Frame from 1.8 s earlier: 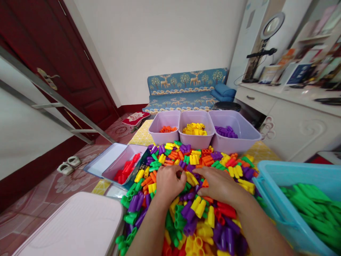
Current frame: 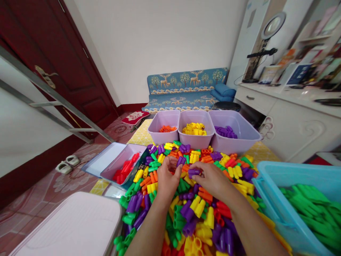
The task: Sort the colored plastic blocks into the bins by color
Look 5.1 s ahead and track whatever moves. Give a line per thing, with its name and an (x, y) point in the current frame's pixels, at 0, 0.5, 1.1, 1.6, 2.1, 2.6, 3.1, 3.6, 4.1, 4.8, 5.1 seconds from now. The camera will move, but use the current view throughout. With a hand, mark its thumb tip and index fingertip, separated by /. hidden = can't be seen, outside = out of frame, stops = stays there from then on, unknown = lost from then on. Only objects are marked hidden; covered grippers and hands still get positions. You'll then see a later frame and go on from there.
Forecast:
purple plastic block: (194, 172) (194, 170) (224, 116) hidden hidden hidden hidden hidden hidden hidden hidden
purple plastic block: (182, 161) (177, 159) (181, 161) (187, 167) (196, 158) (194, 165) (238, 136) hidden hidden hidden hidden
purple plastic block: hidden hidden hidden hidden hidden hidden hidden hidden (187, 165) (191, 176) (191, 179)
left hand: (181, 165)/(178, 163) (176, 161)/(176, 156) (179, 162)/(179, 158) (183, 164)/(183, 160) (193, 184)/(190, 172) (186, 171)/(186, 169) (177, 164)/(177, 166) (187, 181)/(187, 165) (186, 171)/(187, 158) (170, 163)/(169, 170) (178, 190)/(178, 170)
right hand: (194, 177)/(189, 171) (194, 173)/(188, 169) (225, 144)/(225, 134) (189, 169)/(186, 167) (198, 163)/(198, 159) (196, 169)/(196, 165) (198, 160)/(198, 154) (194, 181)/(187, 164) (188, 169)/(188, 160) (191, 183)/(191, 176) (190, 191)/(185, 170)

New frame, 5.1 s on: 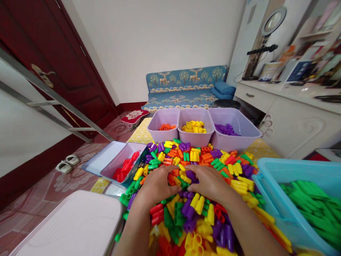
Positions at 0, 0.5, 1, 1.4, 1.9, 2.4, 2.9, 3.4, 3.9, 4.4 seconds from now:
purple plastic block: (192, 176) (196, 167) hidden hidden hidden hidden hidden hidden hidden hidden
small yellow plastic block: hidden hidden hidden hidden (191, 162) (191, 169) (193, 162) hidden hidden hidden
yellow plastic block: hidden hidden hidden hidden hidden (188, 175) (188, 175) (187, 172) (185, 168) (179, 162)
left hand: (178, 188)/(178, 167) (179, 173)/(187, 156) (187, 169)/(187, 162) (193, 173)/(194, 169) (184, 167)/(186, 165) (180, 164)/(180, 161) (181, 163)/(183, 159) (193, 174)/(190, 163) (185, 171)/(186, 162) (177, 164)/(177, 156)
right hand: (190, 189)/(186, 168) (191, 171)/(190, 153) (193, 171)/(192, 156) (195, 173)/(190, 159) (193, 170)/(190, 162) (189, 168)/(197, 176) (195, 164)/(192, 160) (200, 154)/(200, 143) (194, 176)/(188, 162) (193, 176)/(185, 166)

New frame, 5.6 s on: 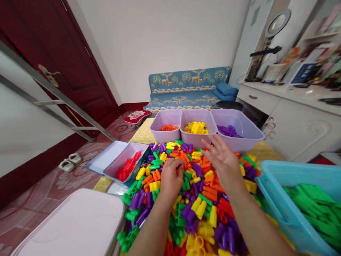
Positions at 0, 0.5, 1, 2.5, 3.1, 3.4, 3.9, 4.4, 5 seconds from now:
left hand: (181, 167)/(185, 165) (183, 169)/(188, 167) (187, 173)/(188, 161) (184, 170)/(188, 167) (180, 167)/(184, 164) (182, 165)/(184, 164) (178, 165)/(180, 164) (180, 167)/(181, 166) (189, 169)/(192, 167)
right hand: (207, 151)/(211, 137) (199, 161)/(198, 151) (195, 171)/(193, 155) (192, 176)/(186, 173) (188, 183)/(184, 171) (188, 170)/(189, 171) (190, 175)/(185, 160) (189, 177)/(184, 160) (193, 169)/(189, 159)

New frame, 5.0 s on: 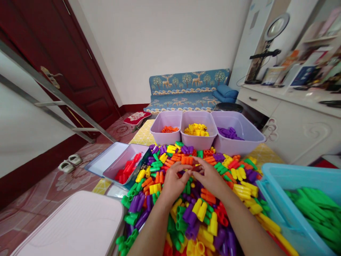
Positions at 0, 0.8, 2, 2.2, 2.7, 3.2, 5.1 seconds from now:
heap of mixed colored blocks: (197, 203) (197, 203) (196, 208) (196, 212) (201, 215) (206, 212) (202, 201)
left hand: (189, 172)/(193, 169) (176, 166)/(182, 174) (180, 164)/(184, 169) (181, 164)/(186, 165) (186, 156)/(189, 155) (185, 135)/(193, 132) (184, 215)/(185, 190)
right hand: (194, 171)/(190, 161) (194, 167)/(193, 163) (204, 221)/(199, 190) (194, 190)/(192, 173) outside/(225, 238) outside outside/(285, 250)

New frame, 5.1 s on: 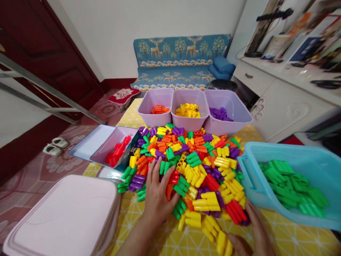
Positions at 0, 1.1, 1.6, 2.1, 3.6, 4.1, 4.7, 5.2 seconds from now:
heap of mixed colored blocks: (189, 176) (183, 175) (185, 175) (185, 169) (183, 162) stops
left hand: (173, 188)/(174, 169) (182, 159)/(179, 140) (178, 239)/(169, 197) (185, 195)/(186, 168) unknown
right hand: (234, 230)/(248, 205) (194, 154)/(201, 132) (210, 234)/(213, 197) (188, 189)/(195, 166) (198, 148)/(199, 140) (197, 149)/(199, 140) (194, 154)/(197, 140) (191, 151)/(191, 148)

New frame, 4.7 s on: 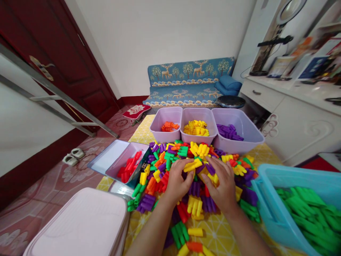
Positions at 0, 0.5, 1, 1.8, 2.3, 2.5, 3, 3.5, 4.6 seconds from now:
long yellow plastic block: (193, 165) (195, 169) (193, 167) (203, 166) (205, 129) hidden hidden hidden hidden
left hand: (193, 172)/(195, 162) (192, 171)/(193, 167) (188, 169)/(189, 168) (188, 171)/(191, 165) (187, 168)/(192, 166) (187, 168)/(192, 166) (191, 172)/(196, 162) (182, 161)/(189, 150) (189, 164)/(193, 159)
right hand: (204, 174)/(206, 160) (201, 171)/(201, 167) (201, 169)/(202, 163) (207, 169)/(206, 164) (211, 147)/(214, 135) (203, 157)/(201, 145) (200, 169)/(199, 159) (199, 169)/(199, 161) (288, 174)/(275, 160)

